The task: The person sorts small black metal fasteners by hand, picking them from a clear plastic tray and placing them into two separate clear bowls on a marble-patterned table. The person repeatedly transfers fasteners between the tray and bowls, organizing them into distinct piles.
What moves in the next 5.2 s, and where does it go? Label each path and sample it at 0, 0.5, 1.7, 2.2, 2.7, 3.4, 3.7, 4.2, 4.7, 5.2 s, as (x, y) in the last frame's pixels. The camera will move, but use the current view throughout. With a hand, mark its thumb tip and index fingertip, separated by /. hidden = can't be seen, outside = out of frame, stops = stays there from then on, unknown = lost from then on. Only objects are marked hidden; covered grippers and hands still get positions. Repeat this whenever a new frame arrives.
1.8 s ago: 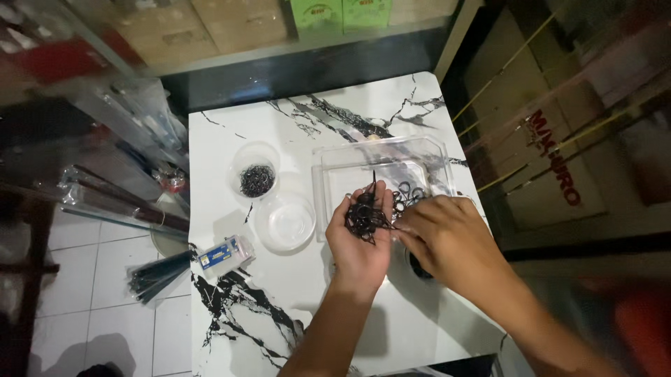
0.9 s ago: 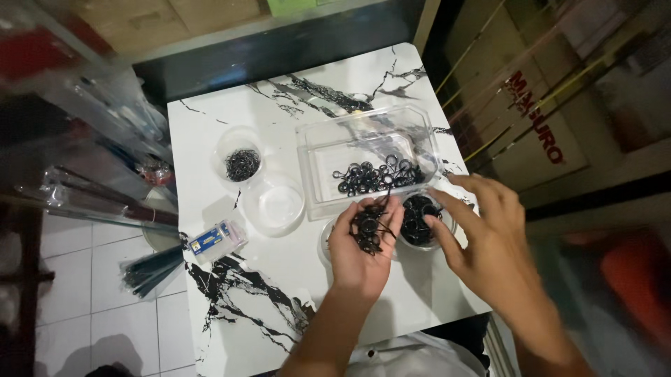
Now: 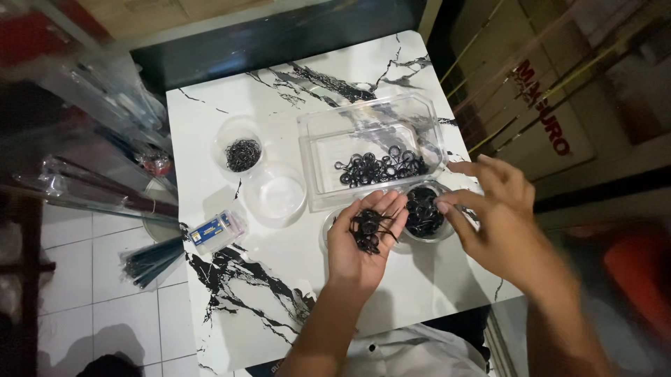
handful of black metal ring fasteners: (367, 229) (372, 231) (370, 233) (367, 238) (347, 246) (311, 262) (314, 260) (319, 256) (358, 249) (368, 252)
left hand: (360, 201)/(379, 197) (364, 201)/(384, 193) (362, 202)/(386, 192) (358, 206)/(380, 196) (335, 214)/(358, 202) (298, 237)/(317, 219) (301, 236)/(319, 217) (306, 231)/(323, 212) (349, 221)/(370, 212) (360, 222)/(381, 213)
right hand: (442, 211)/(435, 204) (406, 230)/(400, 220) (413, 226)/(405, 204) (393, 236)/(392, 227) (372, 249)/(368, 240) (321, 265)/(322, 259) (326, 260)/(324, 257) (337, 254)/(328, 249) (445, 223)/(434, 215) (402, 251)/(395, 230)

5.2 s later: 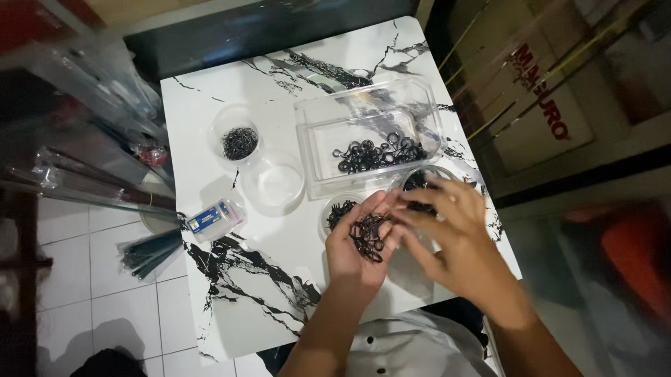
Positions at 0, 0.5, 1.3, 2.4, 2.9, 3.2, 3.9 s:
handful of black metal ring fasteners: (367, 236) (343, 240) (306, 247) (376, 231) (345, 239) (300, 247) (312, 241)
left hand: (359, 206)/(380, 197) (327, 208)/(352, 192) (289, 224)/(308, 205) (368, 198)/(395, 185) (333, 205)/(359, 192) (284, 221)/(306, 202) (296, 220)/(315, 201)
right hand: (401, 232)/(393, 211) (382, 223)/(368, 211) (331, 234)/(327, 223) (425, 213)/(422, 201) (379, 240)/(363, 222) (341, 234)/(336, 223) (324, 253)/(321, 244)

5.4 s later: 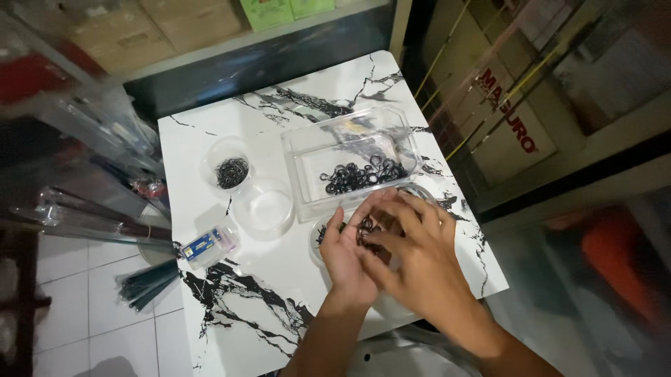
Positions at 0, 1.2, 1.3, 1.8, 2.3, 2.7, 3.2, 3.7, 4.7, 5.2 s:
handful of black metal ring fasteners: (365, 229) (343, 242) (331, 248) (307, 270) (300, 269) (303, 268) (303, 269) (296, 265) hidden hidden
left hand: (342, 208)/(379, 192) (311, 220)/(345, 203) (301, 227)/(336, 206) (279, 253)/(310, 231) (267, 251)/(299, 228) (271, 250)/(302, 228) (268, 249)/(301, 225) (265, 250)/(298, 225) (273, 251)/(314, 226) (257, 248)/(294, 222)
right hand: (358, 256)/(363, 240) (372, 249)/(360, 230) (343, 259)/(340, 239) (309, 267)/(301, 264) (312, 266)/(308, 256) (312, 265)/(308, 264) (314, 278)/(311, 266) (337, 254)/(335, 246) (312, 267)/(300, 255) (324, 258)/(322, 251)

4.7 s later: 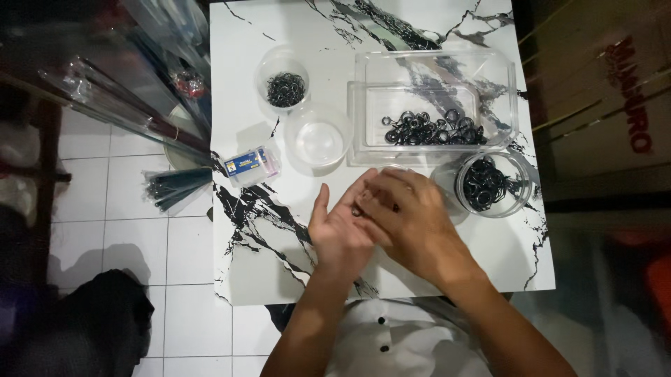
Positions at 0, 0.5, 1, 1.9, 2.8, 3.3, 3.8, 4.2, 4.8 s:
tangled handful of black metal ring fasteners: hidden hidden hidden (402, 137) (415, 130) (439, 100) (434, 76) (417, 102) (414, 129)
left hand: (324, 187)/(370, 172) (307, 180)/(351, 162) (339, 145)/(355, 137) (382, 102)/(390, 101) (378, 101)/(389, 98) (394, 96)/(396, 97) (405, 76)/(428, 74) (409, 86)/(412, 98) (414, 100)/(434, 93)
right hand: (367, 216)/(359, 201) (384, 210)/(385, 203) (479, 154)/(470, 140) (411, 150)/(401, 132) (422, 127)/(421, 127) (437, 102)/(427, 97) (431, 90)/(420, 78) (439, 101)/(422, 89) (453, 126)/(450, 123)

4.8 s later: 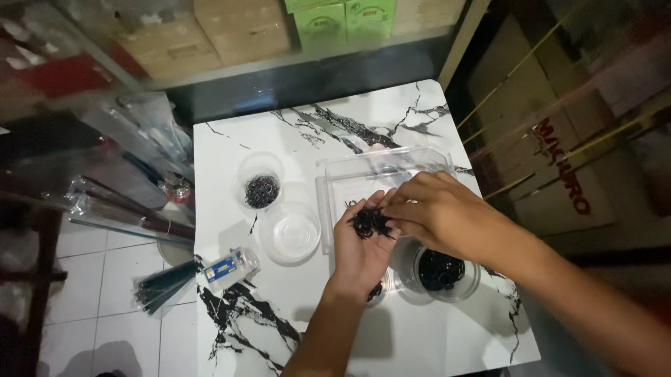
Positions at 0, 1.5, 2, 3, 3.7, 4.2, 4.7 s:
tangled handful of black metal ring fasteners: (369, 222) (370, 259) (367, 260) (369, 360) (340, 356) (327, 331) (330, 310)
single metal ring fastener: hidden hidden hidden (438, 356) (383, 320) hidden hidden
left hand: (365, 198)/(381, 190) (359, 236)/(377, 229) (360, 238)/(377, 232) (361, 335)/(379, 334) (329, 335)/(346, 327) (314, 308)/(337, 287) (318, 290)/(340, 272)
right hand: (393, 227)/(391, 224) (408, 271)/(406, 266) (404, 269)/(402, 265) outside/(446, 364) (392, 336)/(387, 331) (350, 344)/(349, 335) (346, 334)/(348, 332)

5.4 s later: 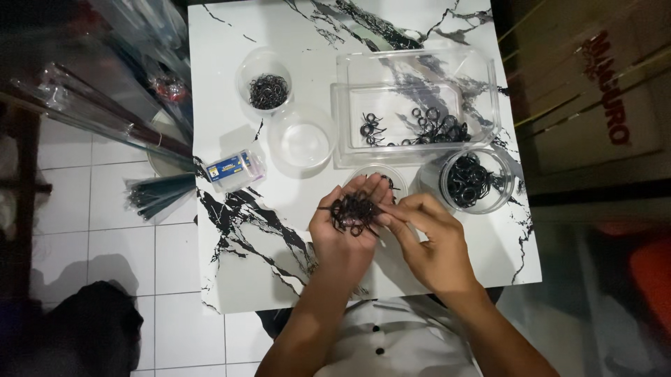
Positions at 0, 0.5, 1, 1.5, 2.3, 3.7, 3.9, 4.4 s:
tangled handful of black metal ring fasteners: (353, 213) (357, 213) (362, 217) (381, 210) (408, 217) (403, 224) (403, 221) (396, 212)
left hand: (338, 187)/(363, 178) (345, 188)/(367, 179) (352, 188)/(375, 177) (368, 181)/(395, 173) (408, 179)/(439, 170) (391, 181)/(403, 190) (385, 177)/(414, 186) (381, 176)/(417, 169)
right hand: (383, 218)/(377, 207) (378, 223)/(375, 215) (392, 227)/(377, 221) (469, 208)/(477, 196) (429, 209)/(419, 191) (409, 210)/(394, 195) (423, 208)/(414, 194) (463, 197)/(466, 178)

